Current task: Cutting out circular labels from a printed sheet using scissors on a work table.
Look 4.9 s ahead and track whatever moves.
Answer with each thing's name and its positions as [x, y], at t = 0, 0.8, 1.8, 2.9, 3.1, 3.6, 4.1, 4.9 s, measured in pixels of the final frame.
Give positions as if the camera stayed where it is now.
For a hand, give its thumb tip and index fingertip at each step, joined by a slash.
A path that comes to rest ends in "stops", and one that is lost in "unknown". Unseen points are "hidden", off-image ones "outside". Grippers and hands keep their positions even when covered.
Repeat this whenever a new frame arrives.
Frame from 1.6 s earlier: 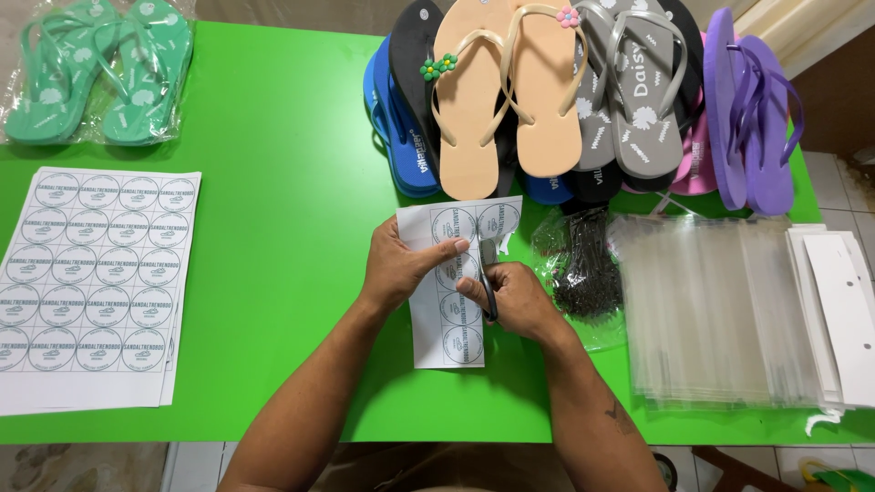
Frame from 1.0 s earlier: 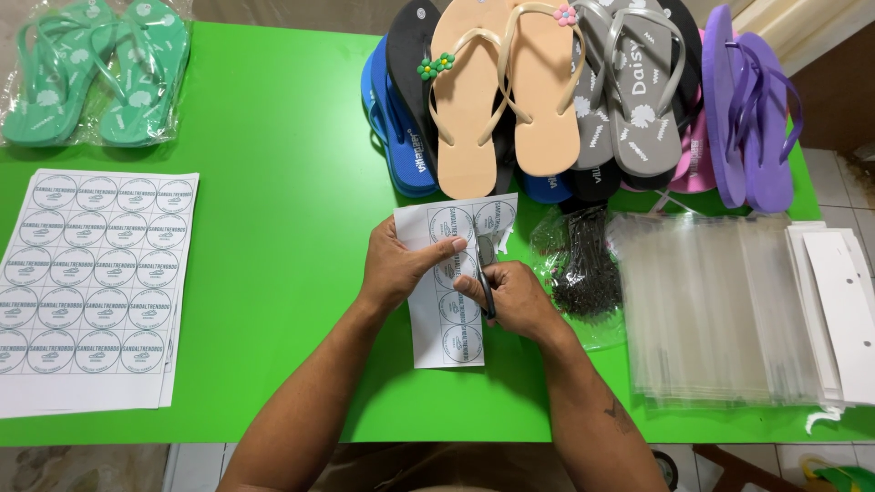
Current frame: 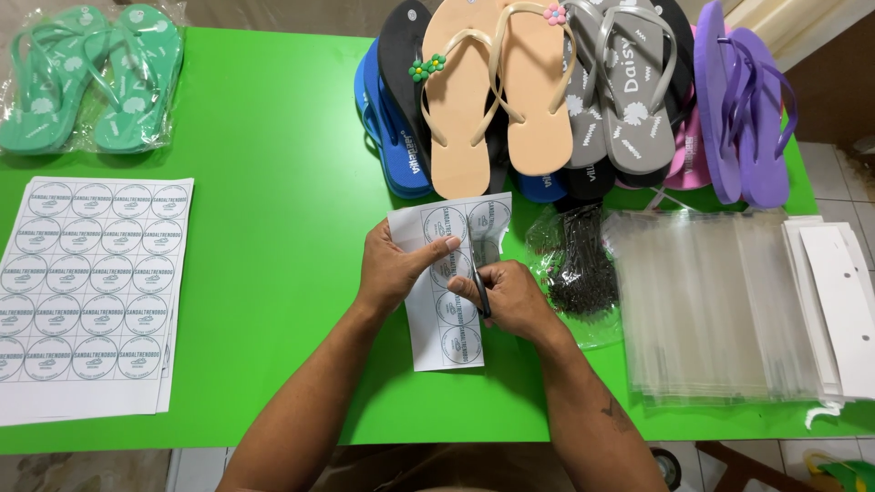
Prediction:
black-handled scissors: [477, 277] [483, 276] [482, 273] [482, 265] [483, 265] [513, 248] [548, 234] [536, 234]
label strip with wide white margin: [437, 288] [438, 292] [440, 291] [441, 293] [441, 293] [352, 242] [323, 252] [323, 252]
narrow strip of four labels: [489, 238] [495, 254] [494, 252] [493, 252] [494, 252] [482, 278] stops
left hand: [465, 241]/[442, 231] [464, 250]/[446, 231] [467, 250]/[447, 231] [467, 254]/[450, 236] [467, 255]/[449, 236] [369, 195]/[336, 181] [289, 174]/[226, 164] [460, 264]/[432, 198]
right hand: [446, 282]/[480, 313] [452, 275]/[481, 311] [453, 274]/[484, 309] [455, 269]/[483, 305] [454, 268]/[483, 304] [493, 241]/[483, 271] [515, 217]/[528, 216] [496, 240]/[527, 222]

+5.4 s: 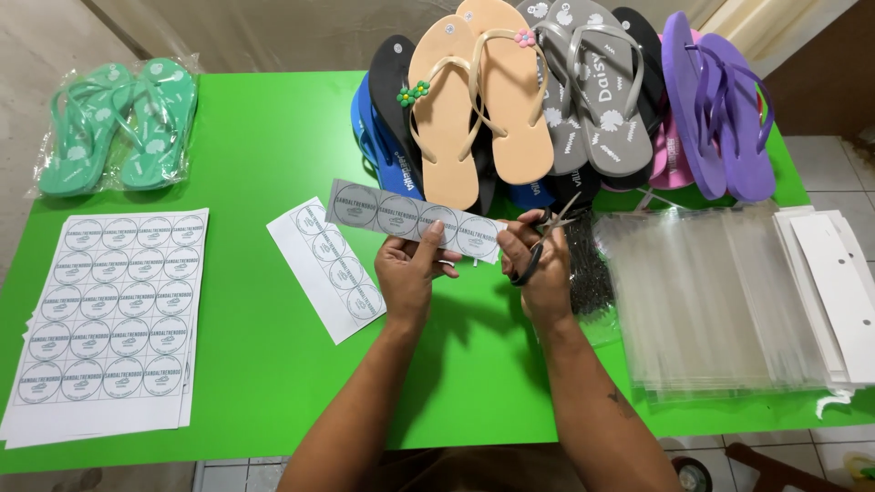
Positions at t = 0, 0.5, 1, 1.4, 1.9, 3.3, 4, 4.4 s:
black-handled scissors: [543, 239] [530, 234] [554, 234] [553, 241] [553, 243] [494, 285] stops
narrow strip of four labels: [414, 220] [435, 239] [447, 244] [433, 259] [446, 251] [420, 241] stops
left hand: [441, 224]/[437, 236] [481, 241]/[475, 243] [501, 256]/[494, 260] [464, 257]/[420, 205] [504, 242]/[497, 260] [475, 243]/[473, 242] stops
right hand: [506, 231]/[524, 220] [494, 248]/[520, 221] [513, 244]/[539, 219] [511, 247]/[535, 223] [513, 247]/[536, 224] [473, 285]/[481, 310] stops

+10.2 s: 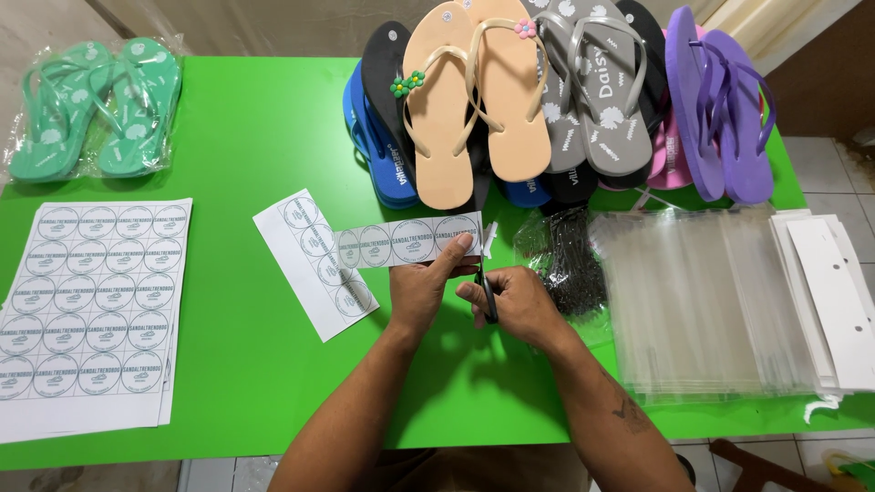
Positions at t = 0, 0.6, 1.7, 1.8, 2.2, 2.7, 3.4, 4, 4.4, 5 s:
black-handled scissors: [483, 276] [486, 275] [487, 272] [487, 272] [487, 272] [491, 270] [529, 248] [541, 244] [557, 242] [561, 241]
narrow strip of four labels: [407, 241] [413, 244] [413, 243] [413, 243] [413, 244] [413, 244] [409, 246] [425, 234] stops
left hand: [470, 238]/[463, 238] [482, 247]/[467, 237] [484, 247]/[469, 241] [484, 248]/[468, 242] [481, 250]/[467, 244] [472, 250]/[461, 242] [474, 242]/[456, 227] [470, 237]/[457, 226] [461, 232]/[450, 226] [460, 231]/[456, 230]
right hand: [456, 285]/[476, 316] [459, 281]/[477, 313] [459, 277]/[477, 311] [459, 277]/[477, 311] [459, 276]/[476, 311] [461, 270]/[478, 307] [488, 252]/[509, 230] [499, 246]/[525, 230] [515, 237]/[541, 224] [523, 232]/[542, 223]

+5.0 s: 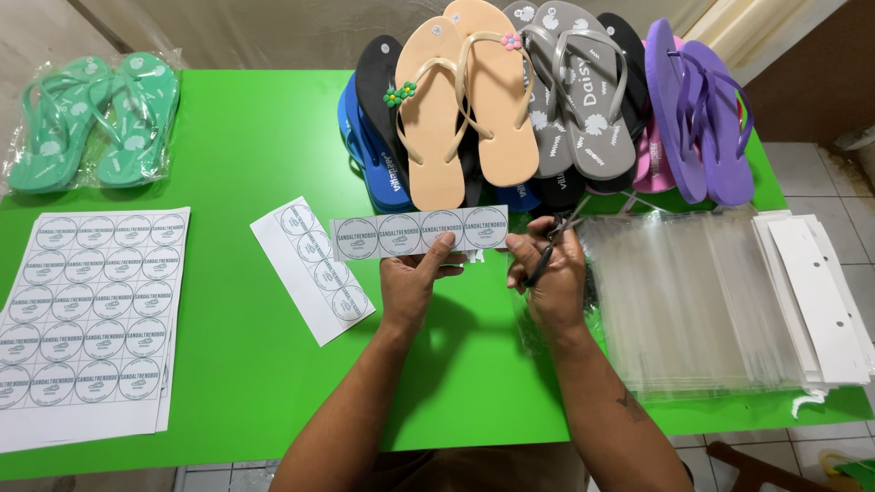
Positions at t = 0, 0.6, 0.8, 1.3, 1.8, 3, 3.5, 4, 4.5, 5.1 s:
black-handled scissors: [551, 243] [473, 286] stops
left hand: [452, 234]/[449, 234] [440, 232]/[433, 226] [452, 243]/[446, 239] stops
right hand: [514, 235]/[532, 227] [453, 295]/[461, 319] [451, 297]/[462, 318] [450, 289]/[465, 320] [451, 287]/[465, 321] [445, 290]/[464, 324] stops

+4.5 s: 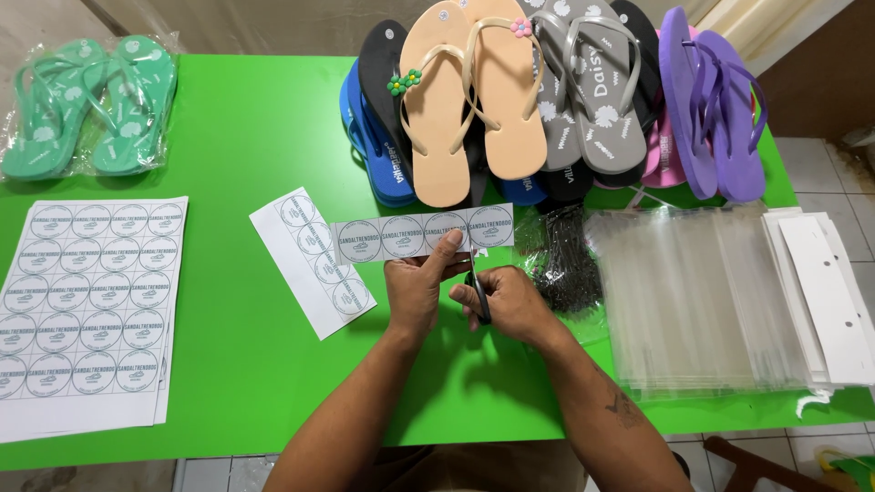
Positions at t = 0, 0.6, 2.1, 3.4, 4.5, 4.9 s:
left hand: [459, 238]/[451, 238] [461, 237]/[454, 238] [461, 243]/[451, 241] [463, 241]/[452, 236] [475, 241]/[461, 233] [482, 243]/[466, 232]

